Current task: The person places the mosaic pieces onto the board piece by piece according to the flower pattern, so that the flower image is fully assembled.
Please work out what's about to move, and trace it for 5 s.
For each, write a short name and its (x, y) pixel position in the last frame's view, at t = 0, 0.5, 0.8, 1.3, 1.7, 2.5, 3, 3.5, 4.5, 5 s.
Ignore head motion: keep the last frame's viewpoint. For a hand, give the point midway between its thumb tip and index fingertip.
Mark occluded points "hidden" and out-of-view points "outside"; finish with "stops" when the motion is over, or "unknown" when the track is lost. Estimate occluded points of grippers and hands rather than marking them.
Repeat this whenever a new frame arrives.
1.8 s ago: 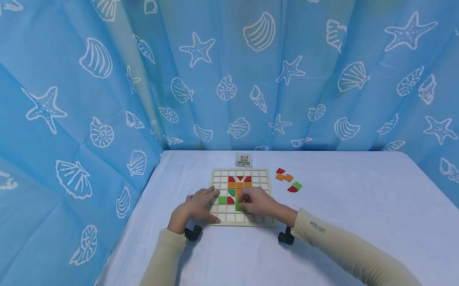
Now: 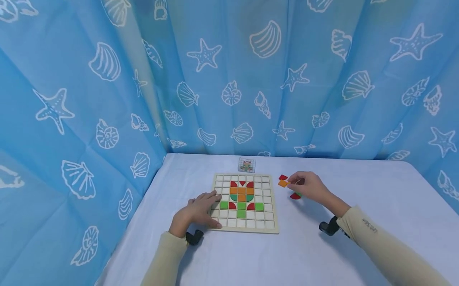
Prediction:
orange square tile: (291, 184) (291, 184) (291, 184) (292, 184) (292, 182) (276, 174) (249, 190) (232, 210) (232, 213) (232, 213)
right hand: (288, 183) (294, 179) (290, 181) (291, 181) (292, 181) (275, 175) (249, 188) (235, 205) (240, 206) (260, 190)

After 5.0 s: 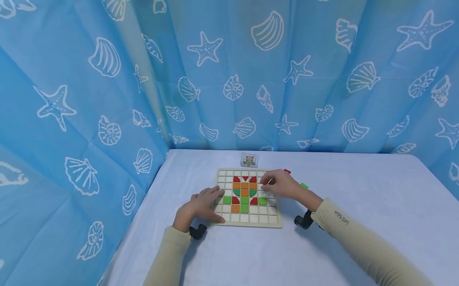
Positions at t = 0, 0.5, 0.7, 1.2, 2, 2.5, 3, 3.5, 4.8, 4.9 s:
red quarter-circle tile: (288, 172) (288, 172) (288, 172) (286, 172) (290, 164) (270, 169) (253, 181) (233, 200) (226, 207) (226, 207)
right hand: (263, 185) (286, 171) (289, 168) (286, 172) (287, 166) (269, 170) (255, 183) (236, 199) (230, 205) (230, 205)

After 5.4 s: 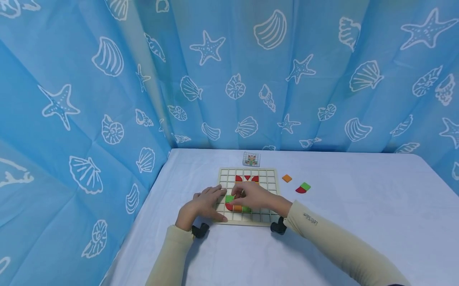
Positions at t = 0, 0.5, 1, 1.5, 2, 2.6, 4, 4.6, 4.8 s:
orange square tile: (287, 178) (287, 178) (287, 178) (287, 178) (287, 179) (290, 180) (284, 180) (274, 186) (268, 189)
right hand: (235, 198) (255, 187) (272, 179) (284, 175) (286, 177) (289, 178) (283, 180) (272, 185) (268, 187)

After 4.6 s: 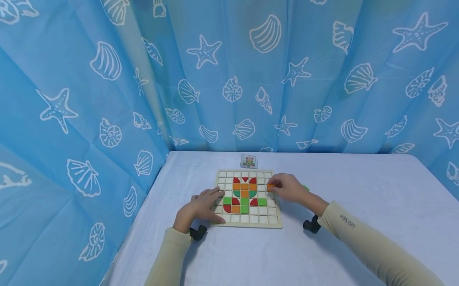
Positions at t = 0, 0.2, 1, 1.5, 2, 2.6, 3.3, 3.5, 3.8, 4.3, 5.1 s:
orange square tile: (271, 188) (266, 190) (254, 207) stops
right hand: (269, 186) (266, 188) (255, 203) (255, 206) (256, 209) (256, 209) (260, 200) (267, 193) (277, 187) (293, 182) (297, 190)

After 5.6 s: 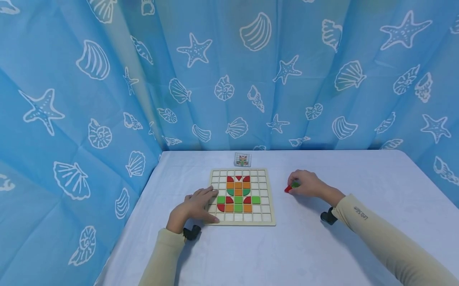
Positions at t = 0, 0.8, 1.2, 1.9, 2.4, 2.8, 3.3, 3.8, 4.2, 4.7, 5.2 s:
red quarter-circle tile: (288, 189) (281, 183) (275, 188) (260, 201) (258, 207) stops
right hand: (290, 187) (281, 181) (275, 185) (263, 197) (258, 203) (259, 203) (258, 204) (259, 204) (259, 201) (267, 186) (282, 179)

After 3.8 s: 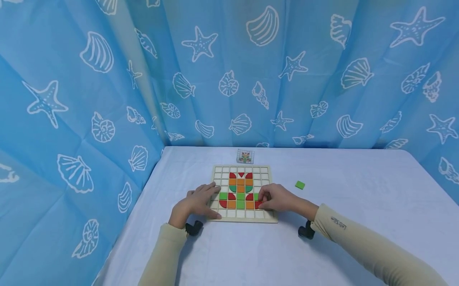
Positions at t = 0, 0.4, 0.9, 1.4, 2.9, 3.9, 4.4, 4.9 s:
green square tile: (300, 185) (300, 185) hidden hidden (298, 177) (258, 191) (245, 209) hidden
right hand: (261, 202) (262, 199) (270, 183) (285, 177) (296, 177) (259, 188) (247, 204) unknown

